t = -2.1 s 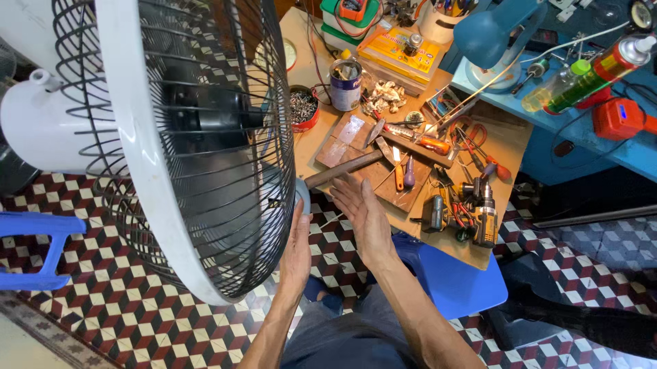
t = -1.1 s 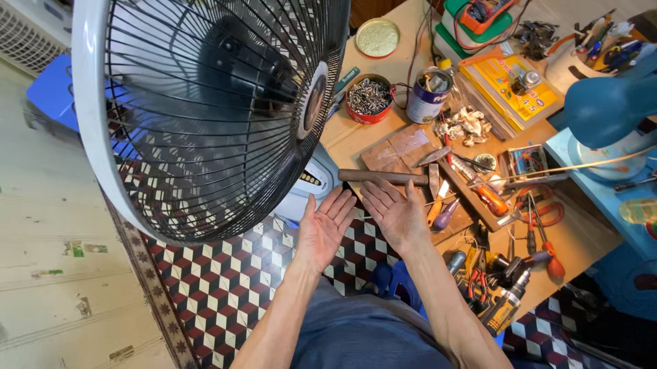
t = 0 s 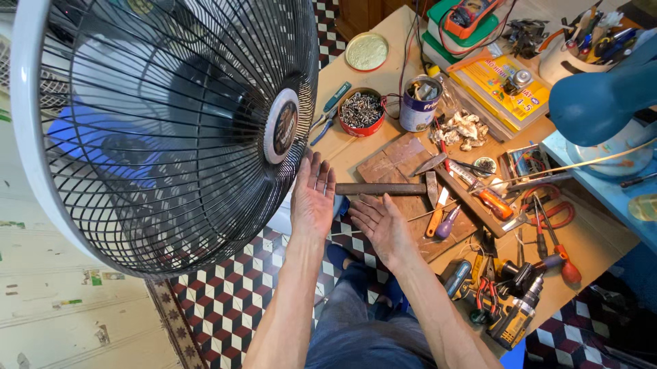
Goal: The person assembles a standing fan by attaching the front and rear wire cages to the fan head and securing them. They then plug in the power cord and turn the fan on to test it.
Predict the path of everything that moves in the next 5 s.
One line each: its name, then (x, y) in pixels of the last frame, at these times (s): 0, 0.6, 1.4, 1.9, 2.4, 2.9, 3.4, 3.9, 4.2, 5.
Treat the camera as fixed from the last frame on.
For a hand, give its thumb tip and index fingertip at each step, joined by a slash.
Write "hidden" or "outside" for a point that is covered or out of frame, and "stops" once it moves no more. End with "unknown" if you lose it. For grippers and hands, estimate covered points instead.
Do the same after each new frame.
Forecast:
left hand: (304, 164)/(308, 153) (307, 199)/(316, 197) (315, 114)/(319, 104) (334, 168)/(339, 161) (341, 196)/(345, 183) (337, 232)/(330, 225) (325, 215)/(324, 207) (322, 215)/(321, 207) (320, 212)/(317, 205) (326, 216)/(323, 207)
right hand: (387, 194)/(360, 197) (378, 192)/(353, 195) (392, 198)/(367, 198) (407, 192)/(370, 189) (411, 191)/(369, 186) (403, 198)/(376, 200) (365, 222)/(351, 227) (371, 228)/(358, 234) stops

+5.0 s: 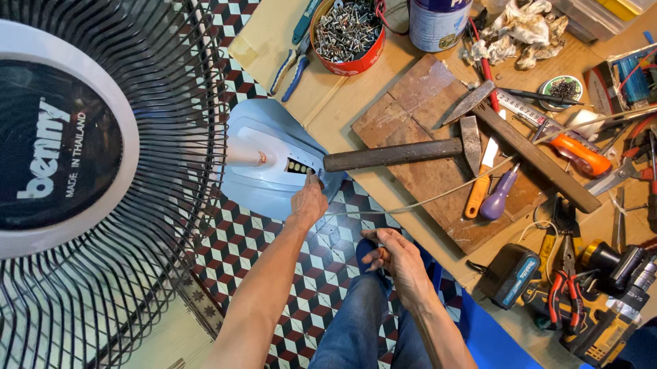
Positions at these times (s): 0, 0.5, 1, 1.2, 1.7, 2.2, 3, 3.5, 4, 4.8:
left hand: (321, 196)/(317, 184) (323, 193)/(319, 181) (313, 190)/(307, 178) (312, 193)/(308, 180) (306, 187)/(305, 175) (311, 190)/(308, 178) (311, 188)/(310, 175) (321, 198)/(320, 184) (322, 195)/(321, 183) (329, 259)/(330, 246)
right hand: (383, 231)/(366, 236) (381, 230)/(365, 235) (379, 229)/(363, 234) (379, 230)/(363, 235) (381, 230)/(365, 235) (383, 230)/(367, 235) (386, 233)/(371, 238) (388, 235)/(373, 239) (388, 237)/(372, 242) (387, 259)/(370, 262)

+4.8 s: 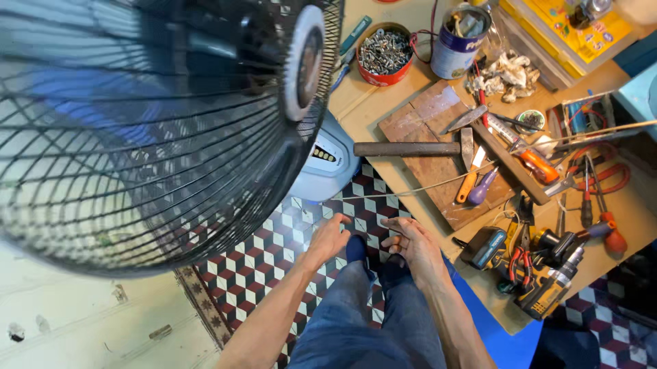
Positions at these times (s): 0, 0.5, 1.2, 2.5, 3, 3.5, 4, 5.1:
small oil bottle with green cap: hidden outside outside outside (505, 171) (340, 198) (328, 185) (331, 168)
left hand: (346, 230)/(347, 220) (319, 221)/(318, 214) (340, 212)/(331, 198) (384, 188)/(376, 181) (426, 209)/(416, 188) (345, 206)/(343, 204) (329, 182)/(332, 192) (326, 158)/(332, 170)
right hand: (403, 219)/(387, 224) (379, 213)/(368, 212) (446, 221)/(463, 205) outside (486, 193)/(491, 180) (375, 244)/(385, 213) (412, 274)/(426, 251) (425, 255)/(441, 236)

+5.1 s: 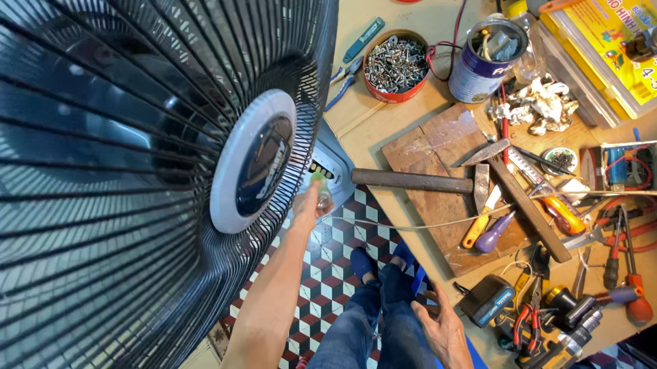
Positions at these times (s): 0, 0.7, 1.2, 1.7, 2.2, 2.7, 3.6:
small oil bottle with green cap: (321, 194) (322, 181) (322, 180) (325, 182) (325, 182) (320, 188) outside
left hand: (318, 179)/(324, 191) (331, 170)/(340, 184) (334, 181)/(335, 194) (332, 181)/(337, 196) (332, 187)/(333, 196) (329, 182)/(329, 195) (532, 351)/(538, 292)
right hand: (415, 305)/(435, 282) (417, 290)/(436, 267) (420, 284)/(439, 263) (419, 281)/(439, 259) (419, 281)/(439, 259) (417, 285)/(438, 263) (584, 320)/(601, 312)

